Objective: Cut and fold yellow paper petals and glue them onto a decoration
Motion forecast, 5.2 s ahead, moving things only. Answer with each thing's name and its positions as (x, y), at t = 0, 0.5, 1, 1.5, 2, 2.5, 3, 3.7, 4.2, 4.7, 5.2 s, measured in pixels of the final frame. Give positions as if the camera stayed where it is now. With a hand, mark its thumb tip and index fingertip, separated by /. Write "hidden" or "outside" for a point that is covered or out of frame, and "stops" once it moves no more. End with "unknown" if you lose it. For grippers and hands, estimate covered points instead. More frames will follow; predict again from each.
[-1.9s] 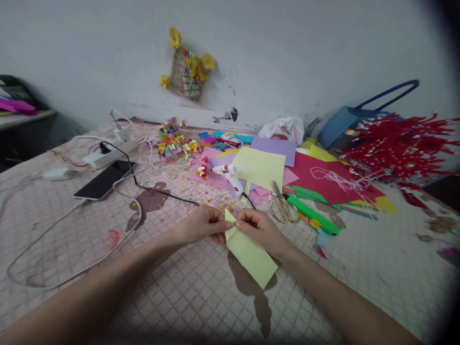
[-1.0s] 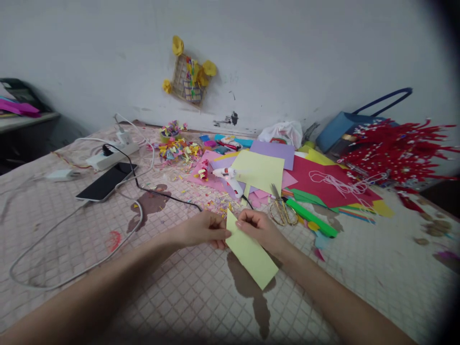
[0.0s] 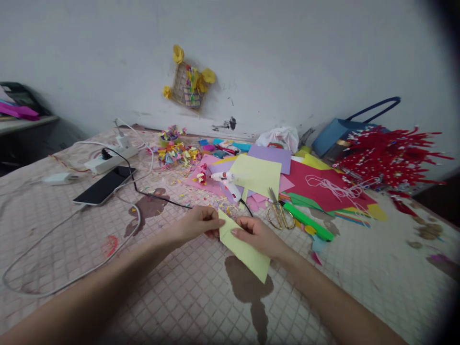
pale yellow folded paper: (244, 247) (238, 236) (238, 236) (238, 232) (238, 228) (238, 228) (234, 225) (231, 235) (229, 235) (227, 212) (209, 189)
gold-handled scissors: (277, 210) (275, 208) (279, 202) (324, 203) (302, 213) (310, 192) (304, 191) (236, 216) (239, 214) (264, 208) (244, 221)
long bright green tool: (309, 221) (309, 221) (309, 221) (309, 221) (298, 212) (309, 189) (294, 196) stops
left hand: (228, 223)/(218, 229) (225, 219)/(219, 224) (226, 219)/(219, 222) (226, 215)/(218, 220) (226, 214)/(219, 219) (225, 216)/(218, 220) (221, 215)/(215, 220) (220, 222)/(214, 228) (220, 239)/(213, 235) (208, 208)/(204, 210) (196, 202)/(196, 199)
right hand: (231, 232)/(233, 236) (266, 204)/(271, 207) (279, 206)/(283, 202) (319, 208)/(328, 202) (303, 217)/(307, 213) (310, 199)/(313, 195) (297, 192)/(307, 186) (240, 225)/(237, 201) (240, 222)/(236, 206) (261, 210)/(271, 202) (253, 226)/(248, 234)

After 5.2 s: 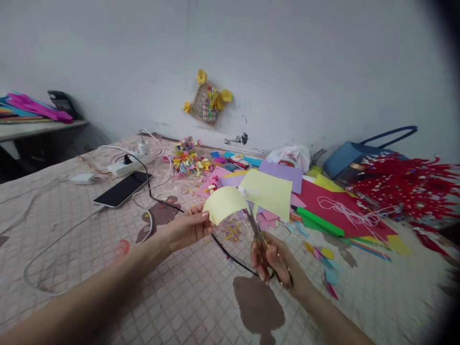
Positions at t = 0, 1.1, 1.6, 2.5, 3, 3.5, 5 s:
pale yellow folded paper: (225, 203) (226, 223) (227, 224) (226, 224) (226, 223) (226, 222) (227, 230)
gold-handled scissors: (261, 241) (248, 257) (246, 259) stops
left hand: (212, 216)/(211, 212) (227, 224)/(223, 225) (226, 225)/(220, 227) (226, 225)/(218, 226) (226, 224)/(220, 226) (227, 224)/(220, 227) (231, 231)/(228, 236)
right hand: (269, 247)/(260, 254) (243, 265)/(248, 276) (240, 267)/(249, 280) (239, 261)/(240, 276) stops

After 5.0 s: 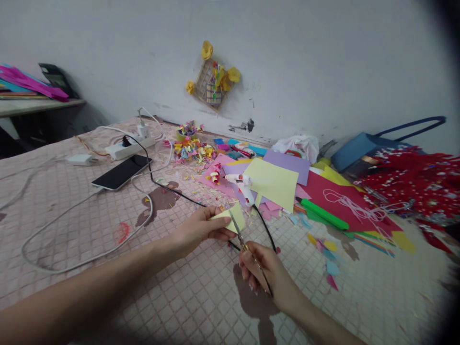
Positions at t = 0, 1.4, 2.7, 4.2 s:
pale yellow folded paper: (230, 218) (232, 248) (242, 242) (256, 218)
gold-handled scissors: (244, 247) (253, 237) (265, 236) (280, 215)
pale yellow paper offcut: hidden (235, 220) (232, 225) (298, 203)
left hand: (234, 220)/(231, 224) (241, 251)/(233, 254) (232, 226)/(222, 243) (263, 215)/(255, 226)
right hand: (239, 250)/(242, 266) (243, 245)/(243, 250) (252, 241)/(253, 249) (271, 217)/(267, 228)

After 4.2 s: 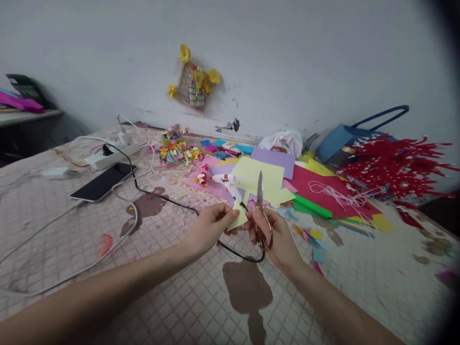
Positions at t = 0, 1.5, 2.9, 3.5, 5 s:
pale yellow folded paper: (238, 216) (217, 212) (217, 212) (217, 212) (219, 215)
gold-handled scissors: (260, 210) (240, 239) stops
left hand: (243, 212)/(238, 223) (224, 212)/(216, 218) (223, 213)/(216, 216) (223, 212)/(216, 217) (225, 216)/(219, 221)
right hand: (252, 213)/(250, 224) (235, 243)/(240, 258) stops

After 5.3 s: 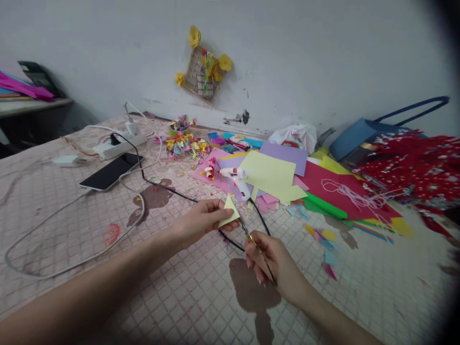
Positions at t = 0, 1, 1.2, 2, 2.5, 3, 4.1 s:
pale yellow folded paper: (229, 211) (233, 217) (233, 216) (240, 237) (239, 229) (236, 228) (234, 220)
gold-handled scissors: (250, 239) (251, 237) (252, 237) (263, 221) (253, 227) (262, 220) (287, 215)
left hand: (236, 212)/(228, 216) (240, 219)/(230, 222) (240, 218)/(231, 223) (247, 241)/(246, 244) (241, 227)/(237, 232) (239, 227)/(237, 226) (236, 216)/(230, 222)
right hand: (242, 242)/(247, 256) (242, 242)/(248, 257) (243, 239)/(250, 255) (252, 226)/(253, 237) (242, 239)/(245, 244) (255, 223)/(254, 237) (268, 221)/(260, 219)

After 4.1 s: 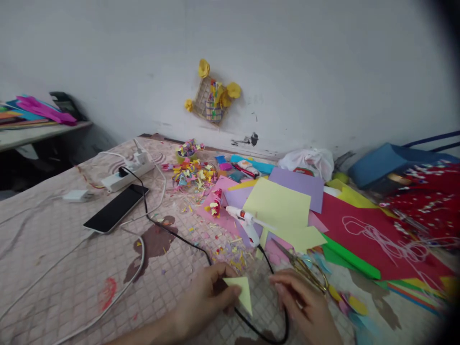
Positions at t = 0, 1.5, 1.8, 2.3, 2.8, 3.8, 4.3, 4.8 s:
pale yellow folded paper: (241, 290) (242, 278) (237, 274) (237, 282) (239, 270) (237, 272) (233, 274) (232, 276)
left hand: (244, 288)/(238, 289) (236, 283)/(232, 269) (234, 276)/(228, 260) (234, 275)/(232, 267) (222, 276)/(233, 271) (237, 282)/(230, 283) (238, 283)/(234, 269) (238, 286)/(233, 276)
right hand: (282, 289)/(272, 284) (255, 268)/(253, 278) (251, 276)/(253, 259) (257, 290)/(238, 281) (251, 282)/(249, 275) (241, 283)/(247, 275) (241, 281)/(244, 287) (239, 282)/(241, 287)

